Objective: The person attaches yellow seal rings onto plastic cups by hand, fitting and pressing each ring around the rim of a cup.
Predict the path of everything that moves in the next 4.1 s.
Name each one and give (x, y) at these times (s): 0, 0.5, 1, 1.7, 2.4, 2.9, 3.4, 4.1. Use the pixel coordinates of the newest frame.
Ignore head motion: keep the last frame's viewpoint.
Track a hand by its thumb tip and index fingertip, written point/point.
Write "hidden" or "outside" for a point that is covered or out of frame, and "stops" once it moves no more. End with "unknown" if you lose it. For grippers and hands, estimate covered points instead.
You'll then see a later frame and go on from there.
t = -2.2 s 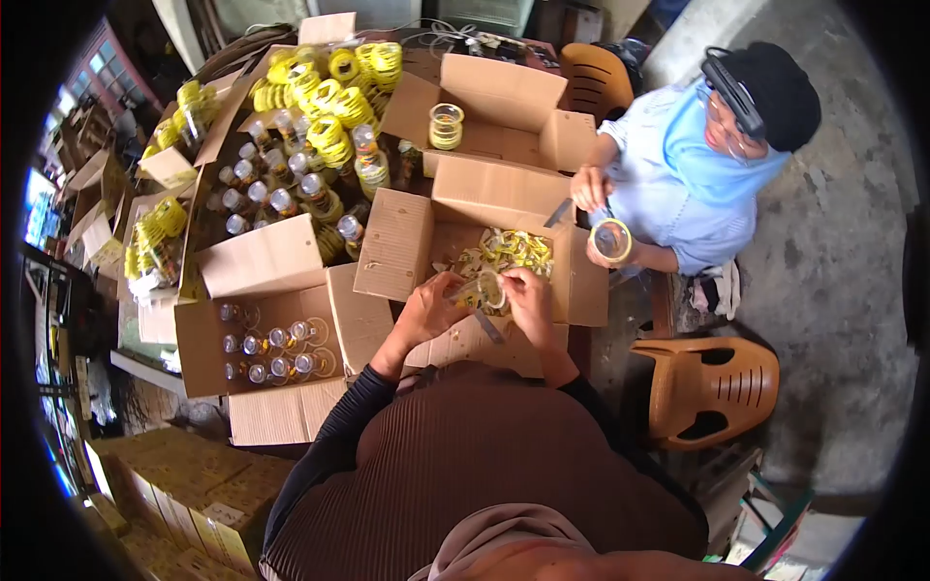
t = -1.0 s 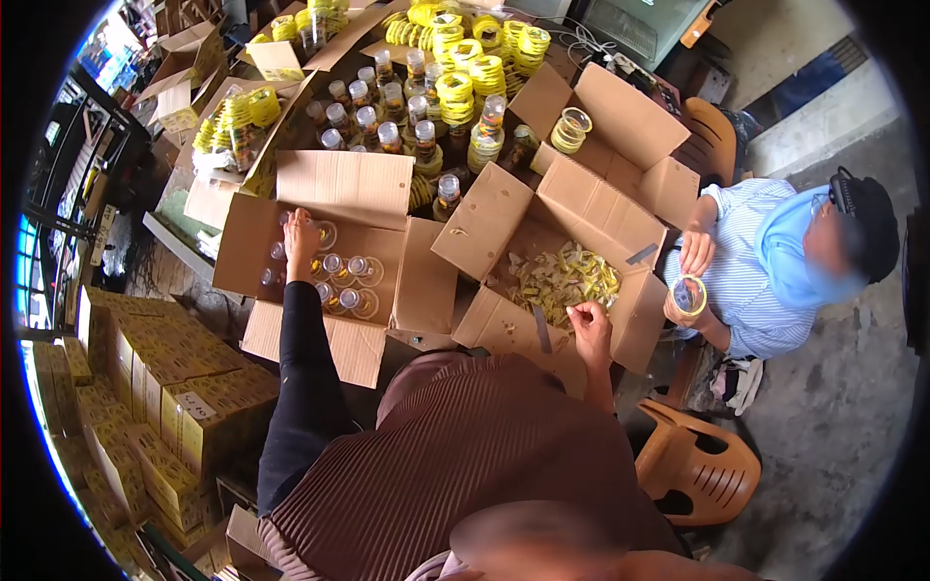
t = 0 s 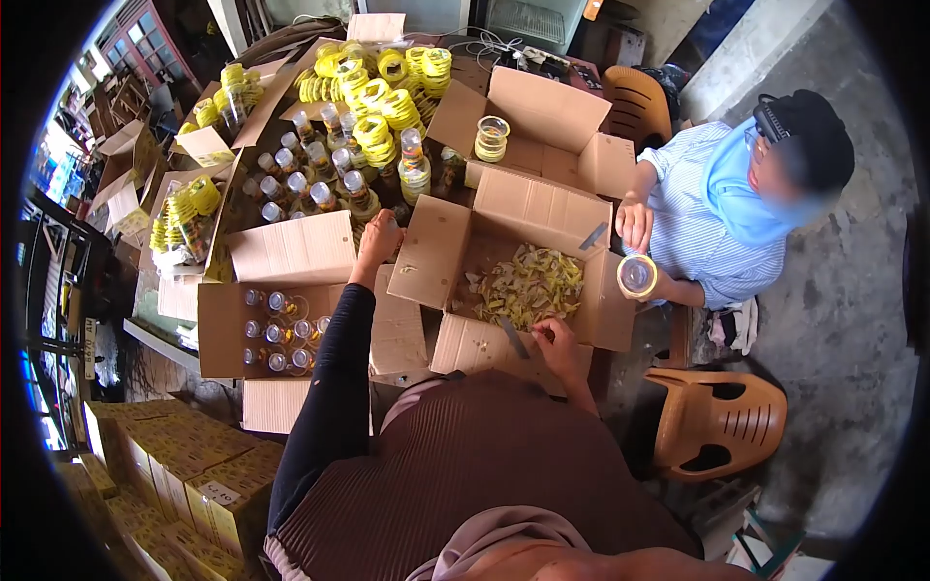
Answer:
stack of yellow-rimmed cups: (395, 228) (354, 208) (472, 285) (455, 296) (385, 214) (381, 224) (386, 223) hidden
printed plastic cup with yellow rim: hidden hidden hidden (530, 289) (538, 277) (533, 282) (526, 287) (523, 308)
left hand: (404, 229)/(393, 209) (324, 215)/(317, 207) (403, 268)/(417, 265) (468, 317)/(457, 266) (407, 219)/(370, 197) (395, 230)/(368, 215) (397, 227)/(378, 210) (499, 313)/(527, 273)
right hand: (535, 330)/(538, 324) (520, 310)/(525, 304) (507, 303)/(517, 246) (544, 301)/(559, 262) (540, 310)/(564, 283) (540, 312)/(562, 284) (528, 319)/(550, 291) (514, 320)/(536, 292)

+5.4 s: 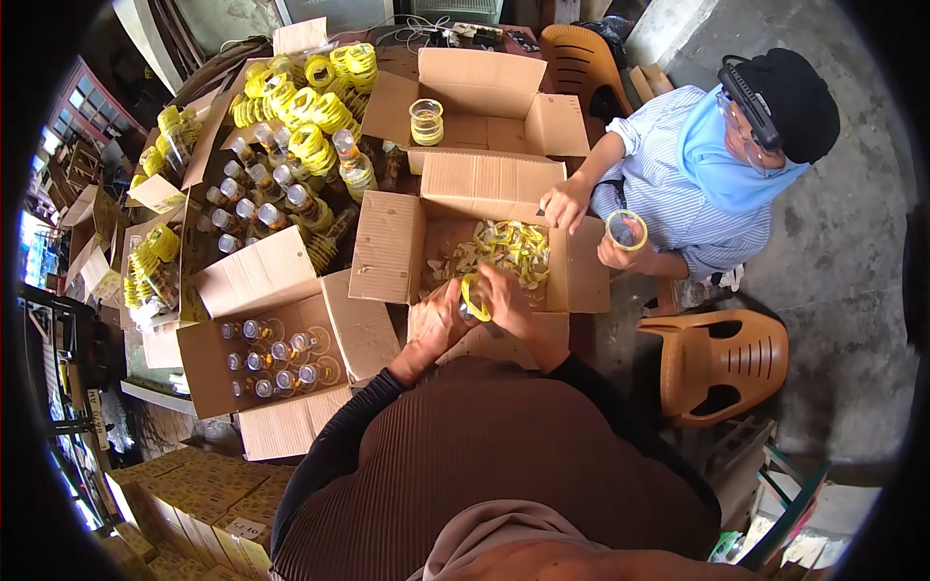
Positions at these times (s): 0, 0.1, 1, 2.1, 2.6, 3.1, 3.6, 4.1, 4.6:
left hand: (480, 310)/(460, 280) (477, 304)/(458, 282) (479, 311)/(465, 274) (473, 315)/(460, 281) (475, 303)/(451, 265) (471, 299)/(458, 266) (470, 310)/(462, 278) (476, 303)/(464, 278) (470, 297)/(451, 261)
right hand: (475, 280)/(481, 278) (480, 267)/(485, 270) (513, 229)/(514, 232) (473, 278)/(484, 276) (521, 235)/(517, 249) (507, 251)/(511, 239) (474, 287)/(482, 272) (471, 279)/(480, 270) (508, 261)/(513, 257)

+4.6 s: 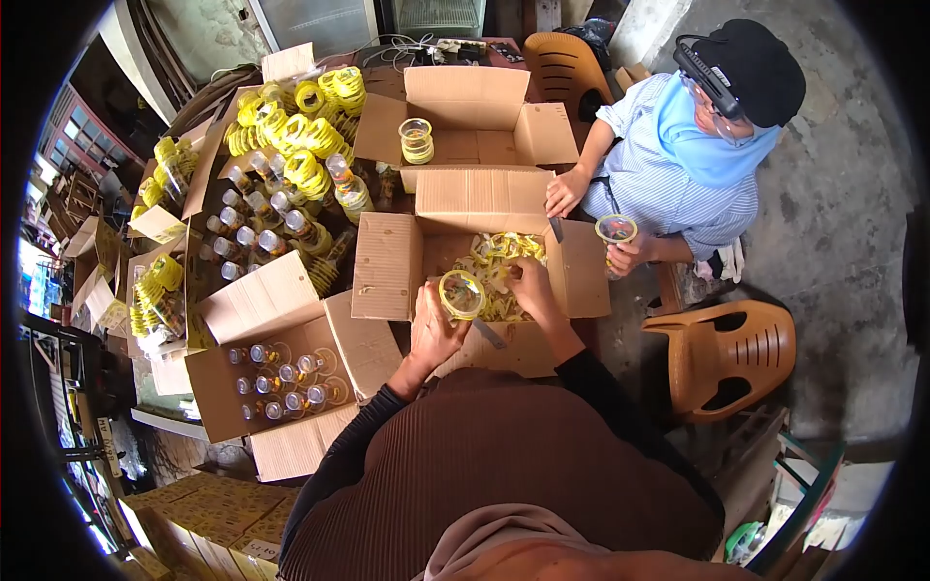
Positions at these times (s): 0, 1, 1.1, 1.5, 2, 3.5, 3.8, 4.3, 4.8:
printed plastic cup with yellow rim: (461, 296) (470, 303) (474, 301) (474, 298) (467, 313) (449, 327) (431, 313) (420, 304) (411, 300)
left hand: (469, 309)/(447, 275) (477, 310)/(464, 286) (479, 302)/(464, 281) (474, 301)/(460, 277) (463, 322)/(460, 287) (460, 330)/(443, 308) (453, 323)/(429, 295) (451, 314)/(428, 290) (439, 313)/(417, 284)
right hand: (505, 271)/(510, 267) (473, 290)/(482, 285) (476, 285)/(486, 281) (479, 271)/(489, 273) (477, 299)/(487, 289) (461, 254)/(459, 263) (466, 261)/(472, 255) (467, 276)/(462, 269) (478, 293)/(473, 287)

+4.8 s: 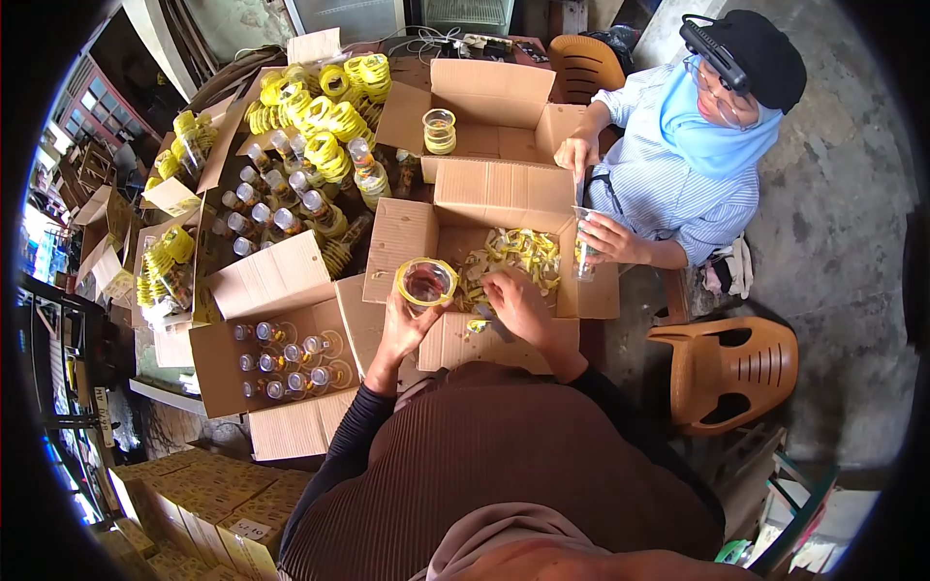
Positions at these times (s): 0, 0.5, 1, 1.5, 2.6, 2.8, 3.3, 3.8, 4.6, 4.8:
printed plastic cup with yellow rim: (426, 285) (441, 293) (452, 302) (454, 320) (462, 338) (469, 330) (465, 332) (470, 318) (485, 338) (493, 350)
left hand: (452, 300)/(433, 270) (452, 304)/(430, 268) (459, 314)/(444, 276) (474, 333)/(451, 297) (468, 334)/(470, 328) (470, 332)/(475, 327) (450, 313)/(452, 308) (459, 293)/(457, 290) (463, 300)/(467, 297) (481, 311)/(475, 302)
right hand: (492, 284)/(488, 277) (477, 299)/(472, 289) (474, 311)/(475, 307) (492, 303)/(491, 291) (485, 332)/(489, 327) (499, 302)/(500, 298) (517, 257)/(511, 247) (488, 285)/(489, 277) (506, 293)/(502, 283) (510, 300)/(511, 296)

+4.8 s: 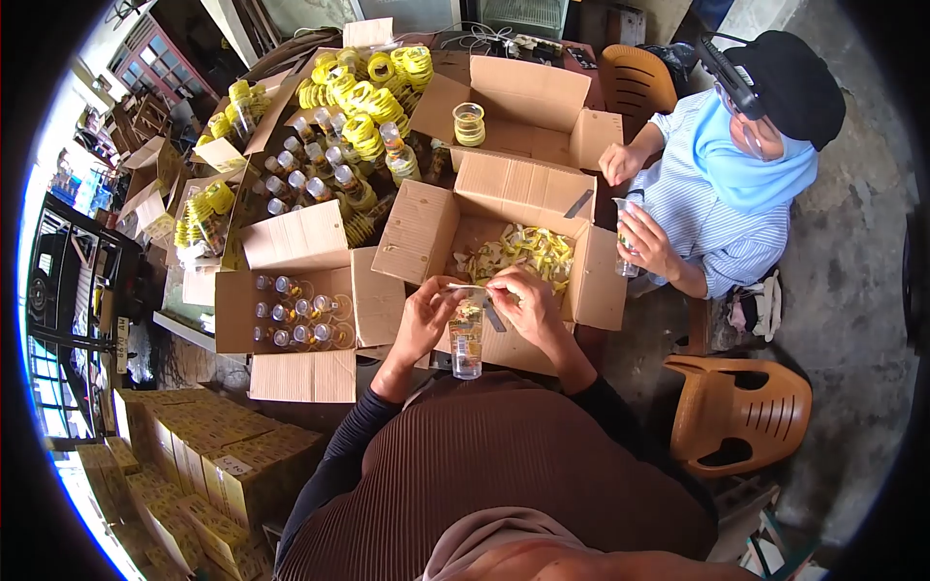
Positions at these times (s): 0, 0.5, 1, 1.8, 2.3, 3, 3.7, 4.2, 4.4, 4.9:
printed plastic cup with yellow rim: (466, 331) (480, 327) (482, 302) (478, 305) (478, 323) (470, 303) (472, 296) (474, 296) (477, 289) (482, 287)
left hand: (461, 292)/(460, 284) (481, 314)/(480, 309) (480, 294)/(479, 290) (475, 307)/(480, 301) (471, 298)/(473, 286) (472, 298)/(468, 292) (475, 300)/(475, 293) (476, 305)/(476, 296) (478, 305)/(480, 298) (477, 308)/(486, 301)
right hand: (492, 288)/(492, 283) (507, 296)/(507, 288) (506, 283)/(509, 274) (513, 268)/(510, 265) (501, 288)/(502, 282) (503, 277)/(505, 270) (501, 283)/(502, 276) (533, 260)/(529, 251) (520, 271)/(513, 261) (506, 301)/(503, 292)

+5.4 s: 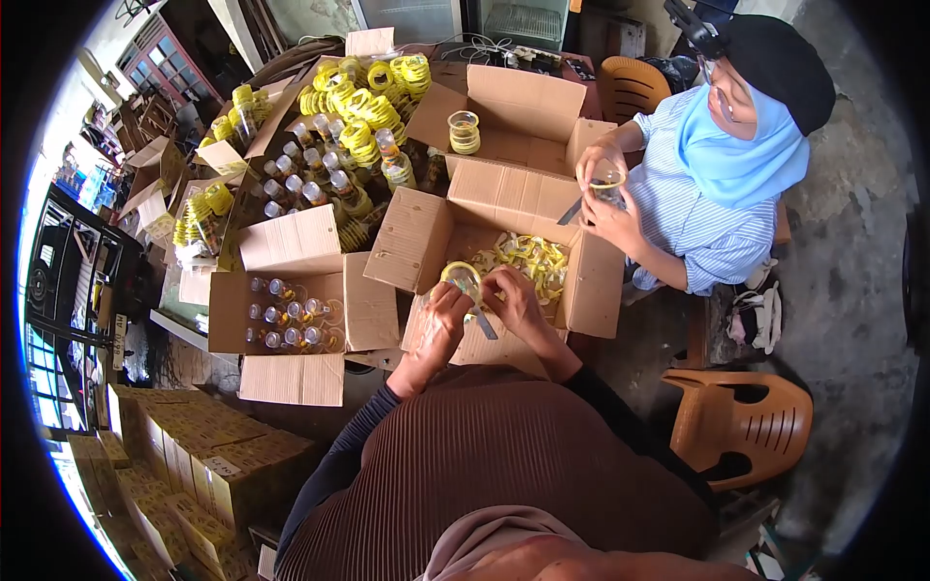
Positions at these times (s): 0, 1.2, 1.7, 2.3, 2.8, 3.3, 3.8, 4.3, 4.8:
printed plastic cup with yellow rim: (461, 286) (471, 298) (476, 309) (485, 320) (481, 324) (483, 310) (482, 318) (478, 313) (371, 285)
left hand: (459, 308)/(469, 302) (479, 313)/(467, 272) (492, 328)/(490, 293) (488, 340)/(486, 303) (472, 347)/(484, 305) (477, 315)/(478, 289) (478, 301)/(475, 296) (468, 294)/(463, 293) (353, 277)/(354, 284)
right hand: (484, 287)/(488, 281) (499, 282)/(496, 288) (491, 289)/(491, 275) (504, 283)/(505, 279) (492, 311)/(485, 300) (494, 296)/(499, 292) (493, 292)/(498, 288) (488, 283)/(493, 278) (519, 278)/(522, 274)

